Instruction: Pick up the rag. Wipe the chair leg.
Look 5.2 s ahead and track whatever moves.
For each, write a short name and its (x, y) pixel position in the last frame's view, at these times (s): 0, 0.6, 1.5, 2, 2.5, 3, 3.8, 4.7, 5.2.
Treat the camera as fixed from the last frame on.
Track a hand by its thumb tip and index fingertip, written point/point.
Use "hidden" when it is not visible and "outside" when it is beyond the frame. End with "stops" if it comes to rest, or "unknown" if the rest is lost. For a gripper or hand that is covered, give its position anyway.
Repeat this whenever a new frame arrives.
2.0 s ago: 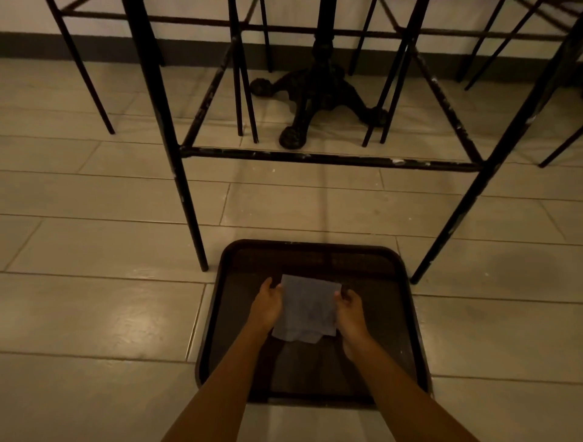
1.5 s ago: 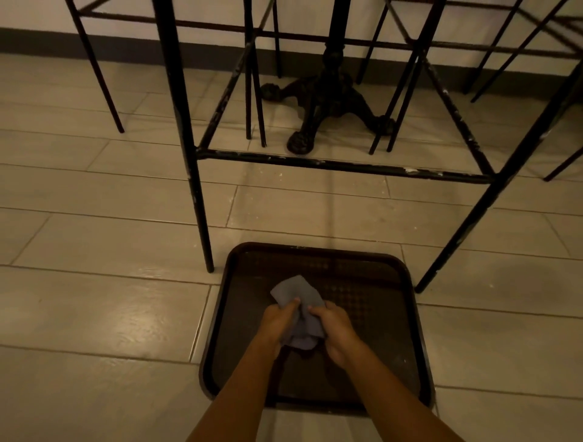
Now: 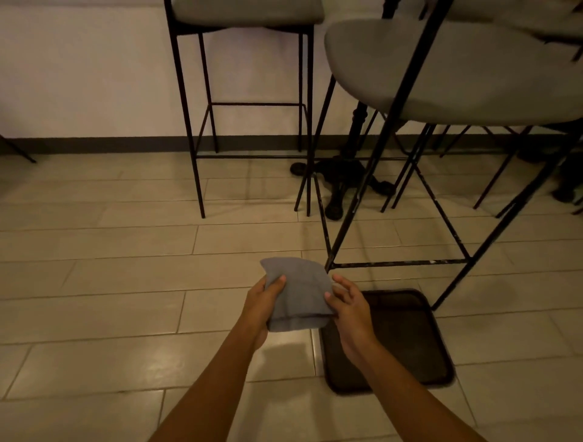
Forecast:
gray cloth rag: (298, 293) (290, 235) (285, 200) (299, 175) (308, 168) (321, 171) (322, 179) (320, 189) (321, 194)
left hand: (286, 275)/(288, 271) (282, 220)/(285, 221) (289, 192)/(293, 192) (304, 169)/(308, 166) (308, 162)/(313, 161) (317, 174)/(319, 171) (316, 181)/(321, 179) (316, 185)/(324, 181) (319, 196)/(329, 191)
right hand: (325, 292)/(333, 275) (307, 243)/(313, 230) (315, 227)/(320, 210) unknown

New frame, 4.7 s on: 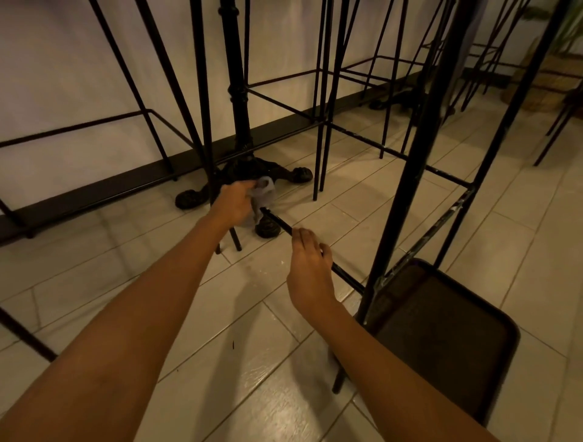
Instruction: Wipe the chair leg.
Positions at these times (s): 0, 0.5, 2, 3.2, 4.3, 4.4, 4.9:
gray cloth rag: (261, 194) (264, 200) (278, 217) (290, 223) (277, 236) (277, 237) (281, 243)
left hand: (248, 192)/(254, 182) (260, 207)/(269, 193) (266, 220)/(282, 210) (287, 229)/(295, 215) (262, 237)/(276, 201) (267, 240)/(275, 202) (266, 243)/(276, 208)
right hand: (297, 265)/(297, 223) (297, 264)/(297, 223) (298, 264)/(296, 221) (306, 261)/(308, 214) (280, 249)/(276, 214) (280, 251)/(277, 215) (291, 263)/(295, 226)

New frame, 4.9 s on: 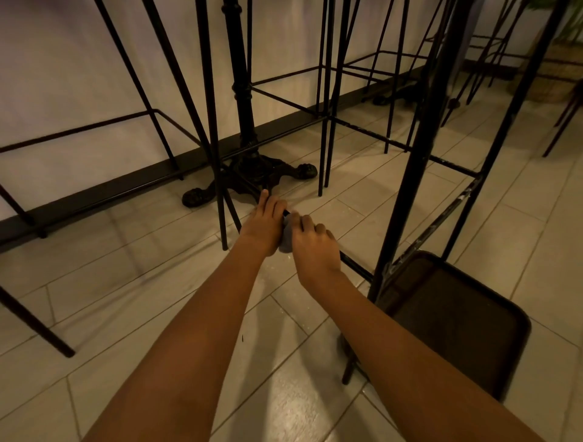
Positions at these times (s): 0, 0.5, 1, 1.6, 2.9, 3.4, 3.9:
gray cloth rag: (289, 235) (297, 243) (307, 250) (315, 257) (327, 257) (350, 257) (350, 255)
left hand: (273, 237)/(282, 202) (284, 248)/(292, 205) (294, 253)/(304, 213) (292, 255)/(301, 212) (295, 258)/(300, 210) (327, 268)/(332, 229) (313, 266)/(326, 225)
right hand: (299, 255)/(302, 219) (308, 271)/(311, 235) (320, 269)/(320, 223) (330, 290)/(326, 230) (338, 276)/(339, 232) (337, 269)/(339, 232) (344, 276)/(345, 243)

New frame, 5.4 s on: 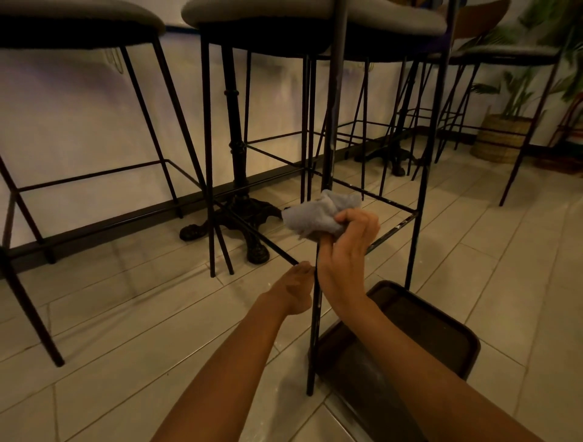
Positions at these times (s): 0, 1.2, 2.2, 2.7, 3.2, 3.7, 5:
gray cloth rag: (319, 215) (314, 112) (314, 110) (315, 107) (313, 136) (313, 148) (311, 207)
left hand: (306, 290)/(313, 283) (311, 299)/(318, 269) (314, 297)/(320, 264) (316, 298)/(320, 264) stops
right hand: (328, 230)/(336, 216) (326, 114)/(328, 93) (330, 105)/(328, 88) (337, 108)/(337, 85) (336, 131)/(329, 113) (334, 141)/(329, 123) (321, 205)/(327, 185)

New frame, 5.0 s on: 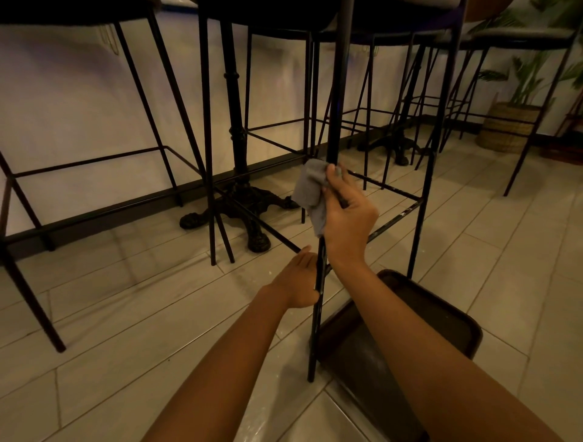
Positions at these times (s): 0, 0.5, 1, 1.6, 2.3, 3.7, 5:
gray cloth rag: (314, 190) (317, 193) (316, 215) (319, 243) (317, 246) (315, 276) (313, 308)
left hand: (320, 289)/(322, 249) (306, 284)/(319, 250) (303, 279)/(321, 246) (303, 277)/(314, 258) (303, 277)/(311, 262) (307, 275)/(312, 257) (310, 288)/(323, 250)
right hand: (324, 188)/(331, 168) (330, 191)/(342, 168) (326, 209)/(338, 189) (329, 238)/(338, 218) (328, 239)/(338, 220) (326, 272)/(325, 265) (320, 299)/(320, 295)

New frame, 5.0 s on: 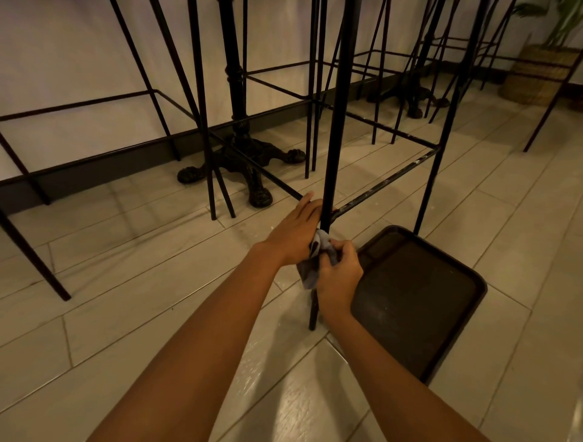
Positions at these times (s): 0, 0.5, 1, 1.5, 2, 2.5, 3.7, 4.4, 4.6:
gray cloth rag: (317, 258) (316, 266) (321, 264) (315, 270) (314, 290) (308, 294) (306, 311) (305, 314) (306, 318)
left hand: (314, 238)/(329, 198) (308, 230)/(321, 198) (331, 232)/(323, 224) (332, 235)/(324, 227) (331, 235)/(323, 226) (329, 240)/(323, 230) stops
right hand: (324, 249)/(325, 245) (324, 259)/(325, 252) (324, 259)/(327, 245) (326, 263)/(327, 249) (326, 284)/(331, 267) (322, 288)/(320, 282) (321, 301)/(318, 303) (322, 307)/(319, 307) (322, 310)/(320, 311)

